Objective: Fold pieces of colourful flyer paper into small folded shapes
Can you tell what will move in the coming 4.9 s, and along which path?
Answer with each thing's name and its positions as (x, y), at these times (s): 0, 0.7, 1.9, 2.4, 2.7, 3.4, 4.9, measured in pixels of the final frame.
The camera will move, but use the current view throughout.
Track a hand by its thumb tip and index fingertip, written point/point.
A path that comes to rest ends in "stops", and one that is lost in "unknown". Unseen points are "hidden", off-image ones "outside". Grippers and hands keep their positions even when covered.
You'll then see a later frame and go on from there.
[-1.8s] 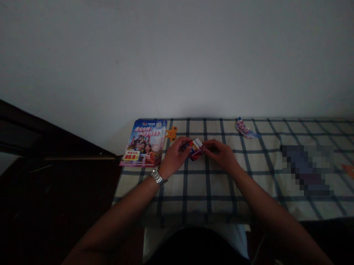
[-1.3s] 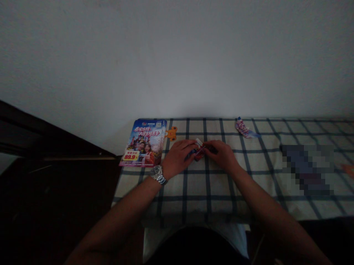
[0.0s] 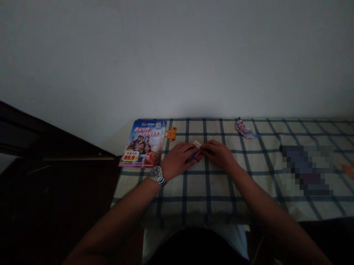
left hand: (196, 161)/(200, 150) (197, 160)/(200, 155) (194, 155)/(193, 153) (193, 153)/(193, 151) (193, 152)/(192, 151) (193, 151)/(190, 151) (194, 152)/(194, 149)

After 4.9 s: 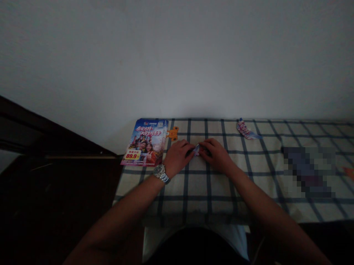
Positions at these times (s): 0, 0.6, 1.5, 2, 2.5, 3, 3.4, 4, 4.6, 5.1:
right hand: (201, 152)/(197, 144) (201, 153)/(199, 147) (203, 152)/(202, 148) (203, 152)/(204, 152) (205, 149)/(206, 149) stops

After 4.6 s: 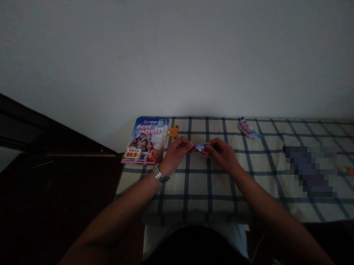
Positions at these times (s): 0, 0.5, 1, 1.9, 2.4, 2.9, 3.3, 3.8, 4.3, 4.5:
left hand: (194, 144)/(190, 146) (195, 144)/(194, 147) (194, 147)/(194, 146) (196, 147)/(196, 146) (197, 150)/(198, 146) (194, 146)/(194, 144) (195, 148)/(195, 146) stops
right hand: (206, 146)/(207, 148) (207, 146)/(208, 147) (206, 148)/(206, 148) (204, 149)/(202, 148) (202, 153)/(200, 151) (203, 151)/(201, 145) (204, 150)/(202, 146) (203, 152)/(201, 148) (205, 148)/(202, 146) (206, 147)/(203, 146)

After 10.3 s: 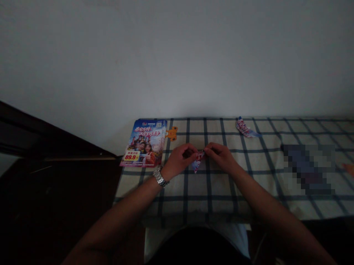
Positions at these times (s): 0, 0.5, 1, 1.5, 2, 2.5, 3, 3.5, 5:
right hand: (205, 149)/(205, 155) (202, 152)/(201, 154) (201, 154)/(203, 158) (203, 152)/(203, 154) (203, 151)/(203, 153) (200, 154)/(200, 156) stops

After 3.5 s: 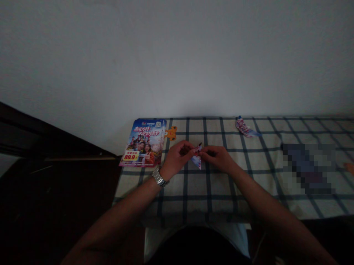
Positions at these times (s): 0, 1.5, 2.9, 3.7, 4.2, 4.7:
right hand: (200, 154)/(199, 157) (201, 155)/(201, 160) (202, 153)/(201, 154) (202, 153)/(201, 153) (204, 152)/(201, 152) (204, 149)/(202, 148)

